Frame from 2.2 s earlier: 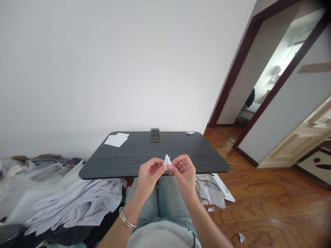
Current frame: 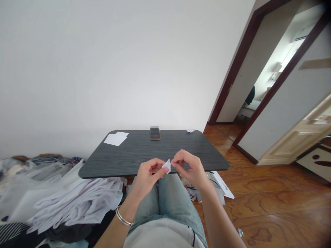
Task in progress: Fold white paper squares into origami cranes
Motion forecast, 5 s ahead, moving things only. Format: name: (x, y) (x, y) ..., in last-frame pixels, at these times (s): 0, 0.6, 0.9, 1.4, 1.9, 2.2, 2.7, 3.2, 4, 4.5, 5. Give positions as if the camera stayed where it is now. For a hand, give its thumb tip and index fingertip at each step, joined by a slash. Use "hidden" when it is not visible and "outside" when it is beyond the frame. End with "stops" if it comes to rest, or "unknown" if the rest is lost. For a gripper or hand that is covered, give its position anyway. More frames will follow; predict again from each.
left hand: (170, 169)/(168, 169) (172, 172)/(170, 174) (173, 171)/(170, 173) (171, 168)/(169, 169) (166, 167)/(168, 166) (165, 168)/(169, 167) (166, 168)/(170, 168) (163, 167)/(168, 166) (175, 174)/(172, 176) stops
right hand: (174, 164)/(172, 166) (173, 166)/(173, 169) (174, 166)/(174, 167) (175, 165)/(174, 168) (176, 165)/(176, 168) (176, 166)/(176, 172) (174, 168)/(176, 173) (175, 167)/(174, 168) stops

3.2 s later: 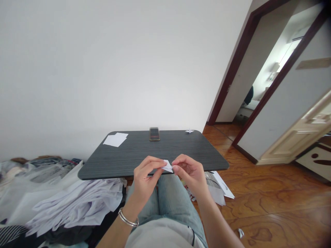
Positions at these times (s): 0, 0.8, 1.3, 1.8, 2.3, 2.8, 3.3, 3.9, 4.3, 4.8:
left hand: (162, 167)/(167, 166) (173, 173)/(171, 176) (173, 171)/(169, 173) (174, 174)/(169, 175) (174, 175)/(170, 176) (173, 174)/(169, 175) (172, 171)/(172, 174) (165, 168)/(169, 168) (168, 169)/(169, 168) (171, 170)/(171, 165)
right hand: (173, 166)/(173, 167) (174, 166)/(174, 171) (172, 165)/(172, 168) (171, 164)/(173, 169) (172, 165)/(174, 168) (172, 163)/(174, 169) (176, 160)/(177, 168) (176, 164)/(176, 164) (172, 161)/(173, 165) (174, 167)/(174, 169)

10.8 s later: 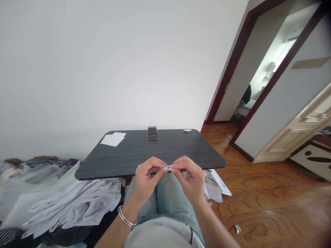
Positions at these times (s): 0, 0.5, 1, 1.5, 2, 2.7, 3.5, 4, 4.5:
right hand: (171, 168)/(171, 171) (173, 165)/(171, 171) (172, 165)/(170, 168) (172, 163)/(170, 169) (171, 162)/(168, 163) (176, 160)/(174, 165) (171, 163)/(171, 167) stops

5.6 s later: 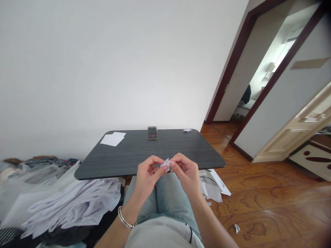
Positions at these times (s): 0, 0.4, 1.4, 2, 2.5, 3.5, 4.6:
left hand: (170, 167)/(165, 166) (170, 165)/(165, 165) (168, 165)/(164, 165) (164, 160)/(158, 160) (163, 160)/(161, 162) (165, 165)/(165, 163) (163, 164)/(160, 160)
right hand: (171, 162)/(169, 166) (172, 160)/(169, 166) (170, 160)/(168, 165) (167, 161)/(167, 162) (168, 159)/(167, 163) (166, 163)/(168, 162) (167, 160)/(168, 158)

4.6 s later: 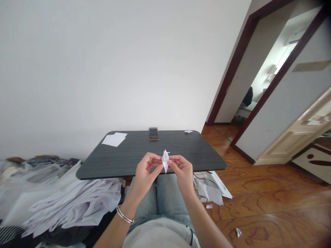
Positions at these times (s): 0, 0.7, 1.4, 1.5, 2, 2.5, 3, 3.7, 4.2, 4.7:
left hand: (164, 164)/(161, 161) (163, 165)/(161, 163) (162, 161)/(161, 162) (162, 160)/(161, 163) (161, 160)/(159, 162) (161, 163)/(159, 162) (162, 161)/(160, 166) (163, 161)/(159, 167) (162, 163)/(156, 164) (160, 161)/(158, 163)
right hand: (168, 161)/(168, 159) (165, 161)/(165, 167) (165, 163)/(167, 167) (165, 163)/(166, 167) (164, 163)/(164, 166) (163, 161)/(163, 166) (165, 159)/(165, 164) (164, 159)/(166, 166) (172, 157)/(167, 166) (165, 163)/(164, 168)

